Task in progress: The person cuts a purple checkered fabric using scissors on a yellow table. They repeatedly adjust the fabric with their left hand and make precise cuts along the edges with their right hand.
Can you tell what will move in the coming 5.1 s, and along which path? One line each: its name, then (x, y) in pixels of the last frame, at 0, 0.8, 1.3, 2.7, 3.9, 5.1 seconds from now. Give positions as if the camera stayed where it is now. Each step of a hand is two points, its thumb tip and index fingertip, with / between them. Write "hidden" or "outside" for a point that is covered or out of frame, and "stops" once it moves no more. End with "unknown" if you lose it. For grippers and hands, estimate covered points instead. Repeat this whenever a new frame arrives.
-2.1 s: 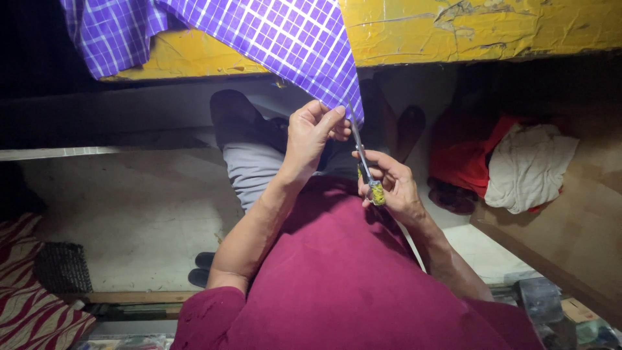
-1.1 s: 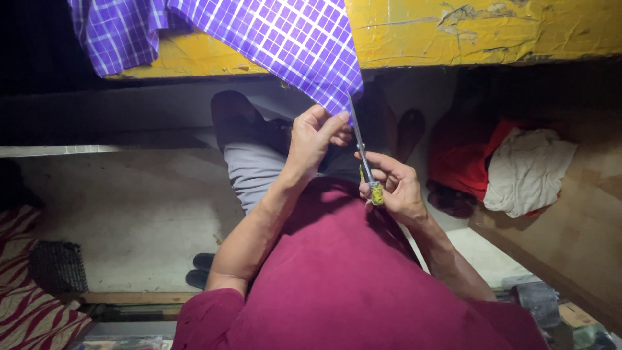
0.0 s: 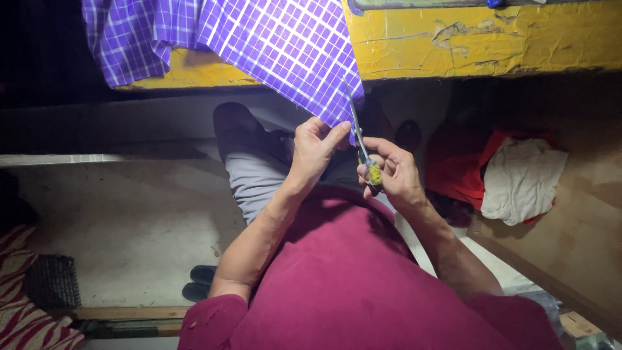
scissors with yellow-wrapped handle: (363, 150) (360, 144) (356, 138) (353, 127) (347, 104) (345, 85)
purple checkered fabric: (264, 37) (258, 32) (253, 34) (247, 27) (237, 27) (237, 34)
left hand: (350, 123)/(346, 130) (343, 123)/(341, 130) (343, 125)/(340, 132) (348, 141)/(343, 147) (348, 162)/(347, 165) (343, 185)/(343, 185)
right hand: (358, 168)/(355, 144) (356, 163)/(354, 143) (352, 156)/(350, 137) (345, 146)/(343, 127) (343, 119)/(340, 107) (341, 93)/(337, 89)

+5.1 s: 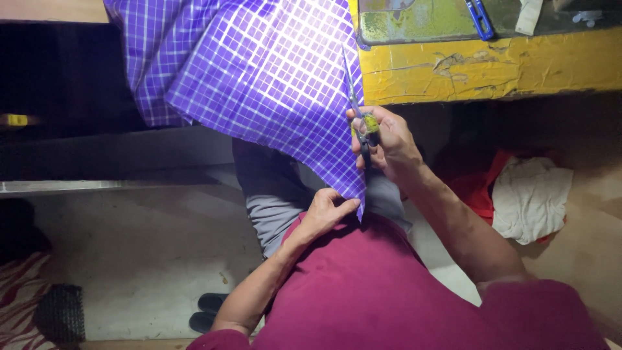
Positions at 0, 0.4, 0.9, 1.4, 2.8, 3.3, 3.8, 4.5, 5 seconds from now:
scissors with yellow-wrapped handle: (358, 112) (361, 127) (362, 126) (359, 126) (359, 116) (356, 115) (355, 116) (350, 100) (349, 96)
purple checkered fabric: (258, 70) (252, 68) (240, 61) (238, 64) (239, 57) (238, 59) (238, 57) (236, 53) (235, 51)
left hand: (356, 204)/(355, 205) (353, 231)/(342, 223) (325, 59)/(305, 18) (328, 75)/(308, 37) (328, 72)/(308, 33) (330, 83)/(312, 45) (332, 91)/(315, 54) (334, 102)/(322, 67) (336, 109)/(323, 75)
right hand: (355, 119)/(350, 115) (357, 137)/(354, 128) (365, 138)/(354, 132) (355, 143)/(350, 129) (360, 131)/(350, 124) (360, 131)/(348, 123) (353, 129)/(348, 121) (349, 111)/(345, 112) (346, 107)/(344, 109)

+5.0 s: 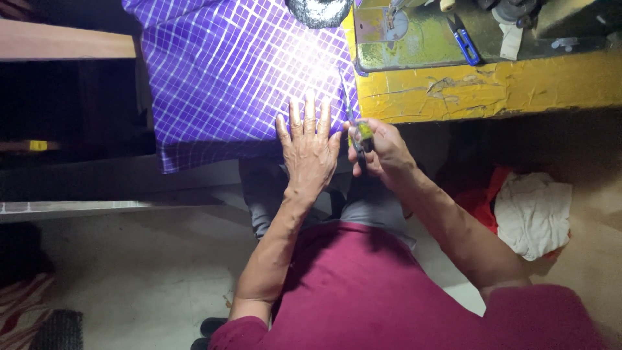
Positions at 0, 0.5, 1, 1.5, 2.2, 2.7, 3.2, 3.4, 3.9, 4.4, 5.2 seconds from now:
scissors with yellow-wrapped handle: (352, 119) (351, 119) (351, 124) (348, 118) (343, 97) (341, 92) (340, 92) (339, 83) (336, 71) (336, 67) (330, 48)
purple checkered fabric: (247, 82) (244, 78) (245, 80) (244, 80) (243, 77) (242, 75) (241, 73) (241, 75) (238, 70) (240, 63) (240, 53)
left hand: (340, 131)/(327, 101) (316, 78)/(296, 41) (321, 94)/(302, 58) (321, 102)/(304, 69) stops
right hand: (350, 129)/(347, 131) (350, 133)/(345, 130) (347, 140)/(343, 130) (345, 129)/(345, 127) (343, 108)/(339, 112) (341, 104)/(337, 108) (338, 107)/(338, 108) (341, 88)/(337, 96) (338, 82)/(335, 88) (333, 68)/(330, 72) (332, 35)/(320, 48)

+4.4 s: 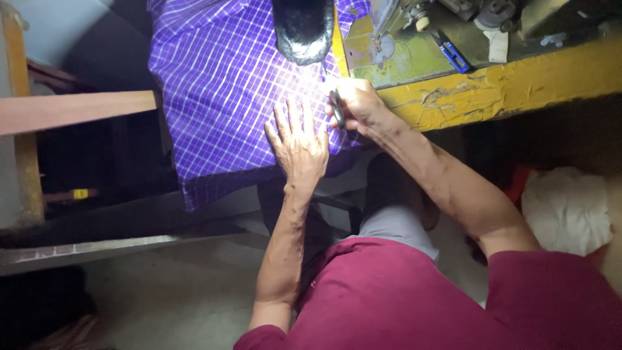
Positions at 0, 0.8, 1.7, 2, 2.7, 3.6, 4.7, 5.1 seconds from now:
scissors with yellow-wrapped handle: (331, 93) (324, 78) (323, 73) (323, 74) (416, 182) (425, 195) (410, 204) (410, 200)
purple checkered fabric: (245, 102) (244, 94) (246, 93) (246, 94) (242, 90) (242, 90) (255, 118) (266, 120)
purple checkered fabric strip: hidden hidden hidden hidden (351, 63) (361, 70) (355, 17) hidden
left hand: (323, 126)/(305, 101) (323, 125)/(306, 100) (325, 127)/(308, 102) (331, 130)/(311, 100) outside (346, 35)/(332, 28) (287, 71)/(271, 39) unknown
right hand: (329, 95)/(327, 99) (324, 66)/(315, 79) (320, 60)/(315, 68) (318, 57)/(314, 63) (417, 207)/(412, 175) (429, 220)/(419, 188) (414, 227)/(405, 195) (407, 223)/(402, 192)

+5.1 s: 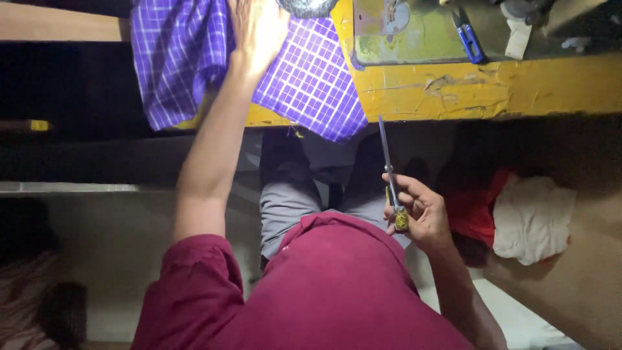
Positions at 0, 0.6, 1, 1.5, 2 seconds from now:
scissors with yellow-wrapped handle: (393, 185) (394, 204) (390, 223) (379, 203) (376, 204)
purple checkered fabric: (253, 72) (273, 79) (281, 87) (277, 90) (275, 91)
right hand: (384, 208)/(386, 175) (392, 229)/(385, 202) (394, 246)/(379, 224) (376, 226)/(373, 197) (375, 227)/(371, 196)

